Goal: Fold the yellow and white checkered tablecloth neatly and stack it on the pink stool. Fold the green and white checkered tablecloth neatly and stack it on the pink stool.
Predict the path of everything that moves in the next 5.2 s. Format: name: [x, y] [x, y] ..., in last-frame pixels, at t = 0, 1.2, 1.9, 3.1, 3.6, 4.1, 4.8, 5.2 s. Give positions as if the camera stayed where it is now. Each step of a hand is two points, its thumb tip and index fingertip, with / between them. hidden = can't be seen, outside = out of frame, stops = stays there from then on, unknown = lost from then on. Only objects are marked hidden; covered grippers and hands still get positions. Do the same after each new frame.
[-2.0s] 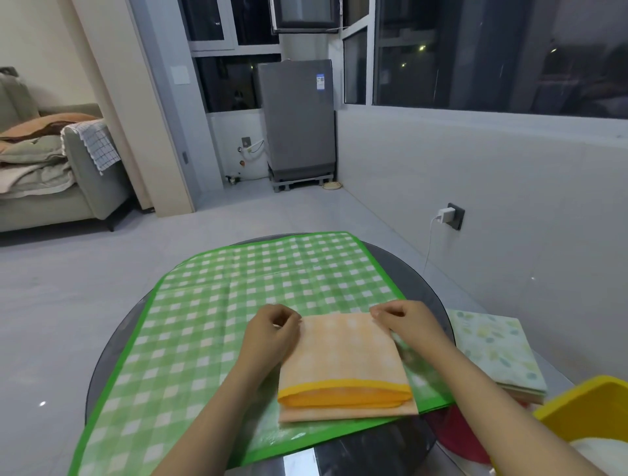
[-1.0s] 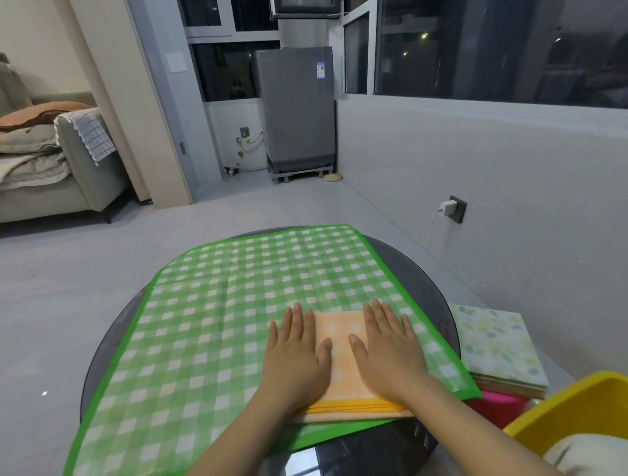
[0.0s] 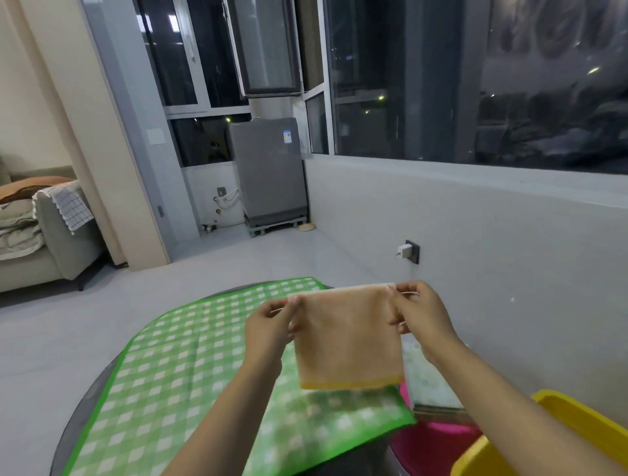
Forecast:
yellow and white checkered tablecloth: [348, 338] [445, 361] [444, 376] [452, 370] stops
green and white checkered tablecloth: [226, 368] [226, 368] [226, 368] [226, 368] [226, 368] [262, 367] [260, 341] [274, 392]
left hand: [299, 296]/[294, 300] [417, 380]/[415, 360] [427, 390]/[418, 385] [378, 336]/[364, 311] [262, 431]/[261, 415] outside/[269, 439] [232, 408]/[226, 409] [228, 385]/[224, 391]
right hand: [390, 285]/[394, 288] [483, 382]/[479, 364] [478, 399]/[477, 384] [400, 324]/[392, 304] [289, 424]/[282, 405] outside/[269, 454] [273, 415]/[286, 415] [264, 367]/[271, 366]

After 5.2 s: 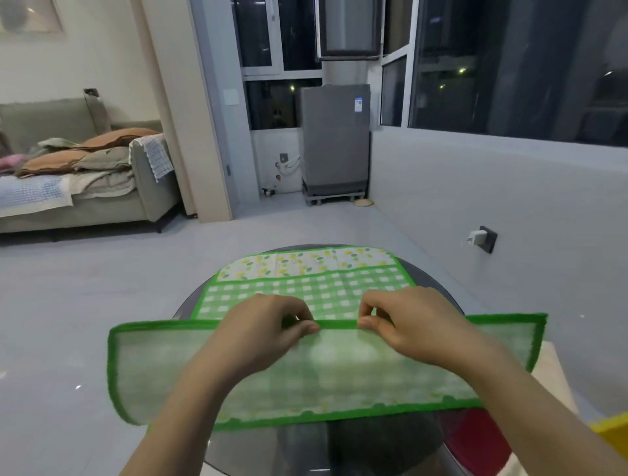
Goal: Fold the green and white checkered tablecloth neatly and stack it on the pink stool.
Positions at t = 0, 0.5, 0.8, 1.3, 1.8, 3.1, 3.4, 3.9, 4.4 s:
green and white checkered tablecloth: [324, 348] [320, 354] [320, 364] [318, 351] [311, 348] [323, 353] [326, 359] [324, 383] [315, 371]
left hand: [317, 318]/[311, 324] [301, 301]/[298, 302] [300, 318]/[298, 317] [311, 357]/[307, 330] [311, 363]/[307, 328] [245, 361]/[235, 331] [274, 308]/[270, 297] [287, 274]/[286, 269] [286, 264]/[283, 267]
right hand: [353, 309]/[357, 311] [339, 296]/[341, 296] [336, 310]/[338, 310] [328, 347]/[314, 322] [381, 338]/[383, 310] [322, 348]/[317, 322] [324, 314]/[320, 302] [329, 269]/[330, 265] [331, 256]/[336, 256]

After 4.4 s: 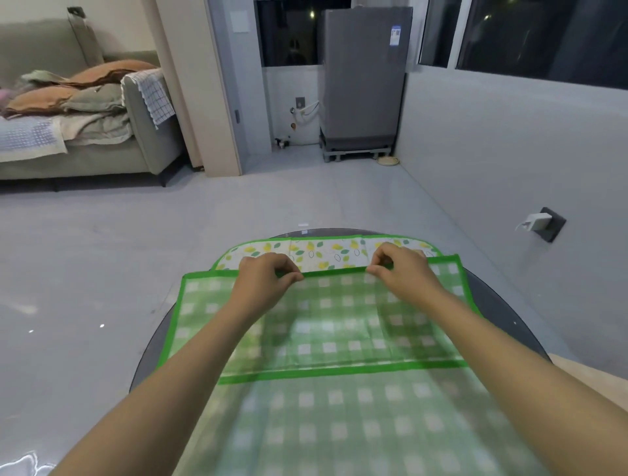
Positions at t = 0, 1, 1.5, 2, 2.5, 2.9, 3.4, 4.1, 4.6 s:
green and white checkered tablecloth: [329, 368] [336, 468] [343, 470] [349, 459] [342, 450] [342, 447] [347, 448] [337, 445] [335, 448]
left hand: [303, 274]/[299, 278] outside outside [332, 433]/[329, 368] [336, 429]/[330, 358] [335, 430]/[330, 358] [339, 431]/[332, 358] [214, 421]/[210, 356] [223, 402]/[200, 373]
right hand: [366, 265]/[373, 267] outside outside outside [351, 420]/[341, 370] [422, 386]/[424, 338] [382, 388]/[383, 341] [343, 390]/[336, 347] [288, 424]/[290, 376]

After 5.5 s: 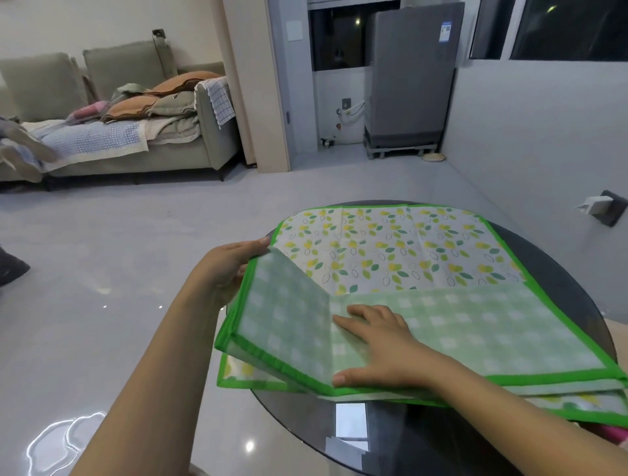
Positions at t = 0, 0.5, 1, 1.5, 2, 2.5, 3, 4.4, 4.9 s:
green and white checkered tablecloth: [412, 339] [447, 348] [456, 344] [448, 347] [463, 336] [467, 333] [467, 332] [468, 329] [470, 363]
left hand: [272, 243]/[276, 253] [374, 226]/[375, 238] [431, 276]/[411, 272] [420, 301]/[416, 293] [443, 325]/[422, 302] [452, 338]/[434, 296] [442, 311]/[429, 314] [388, 267]/[406, 289] [415, 296]/[413, 307]
right hand: [331, 377]/[329, 307] [415, 316]/[412, 305] [447, 325]/[450, 316] [452, 343]/[443, 309] [475, 306]/[458, 286] [479, 339]/[472, 299] [489, 325]/[488, 298] [534, 283]/[521, 297] [515, 314]/[503, 313]

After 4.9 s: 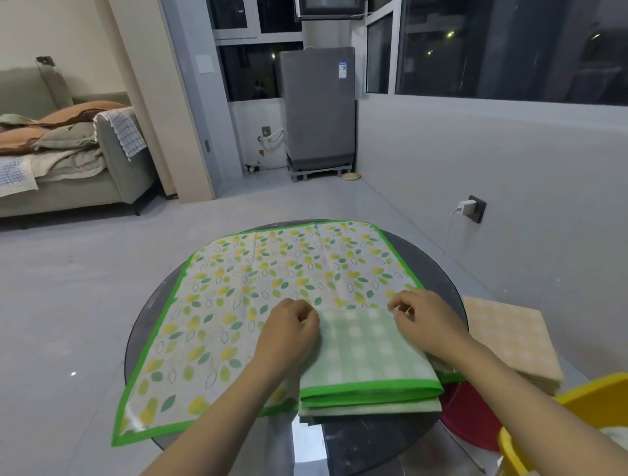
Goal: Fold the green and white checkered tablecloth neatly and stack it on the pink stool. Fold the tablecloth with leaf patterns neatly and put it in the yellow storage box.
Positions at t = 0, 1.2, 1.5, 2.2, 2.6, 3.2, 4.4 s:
green and white checkered tablecloth: [365, 358] [362, 358] [370, 358] [505, 254] [547, 266] [511, 326] [522, 337]
left hand: [313, 306]/[315, 317] [328, 324]/[290, 305] [322, 315]/[315, 322] [455, 212]/[450, 218] [504, 259]/[491, 249] [479, 339]/[471, 323] [524, 285]/[509, 274]
right hand: [395, 307]/[387, 308] [386, 320]/[408, 299] [396, 315]/[409, 303] [578, 214]/[569, 222] [604, 274]/[607, 267] [551, 356]/[555, 344] [558, 305]/[558, 294]

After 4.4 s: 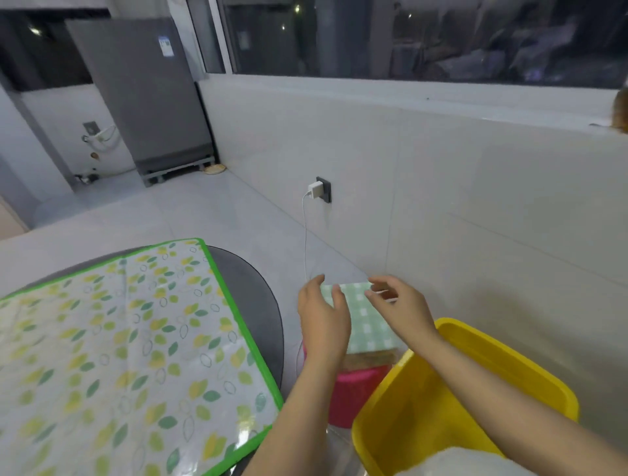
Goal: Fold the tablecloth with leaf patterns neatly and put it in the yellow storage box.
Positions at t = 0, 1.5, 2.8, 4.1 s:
leaf-patterned tablecloth with green trim: [123, 358] [142, 351] [156, 350] [168, 349]
left hand: [333, 283]/[322, 272] outside outside [71, 451]/[64, 400]
right hand: [367, 291]/[367, 280] outside outside/[47, 423] [88, 428]/[94, 377]

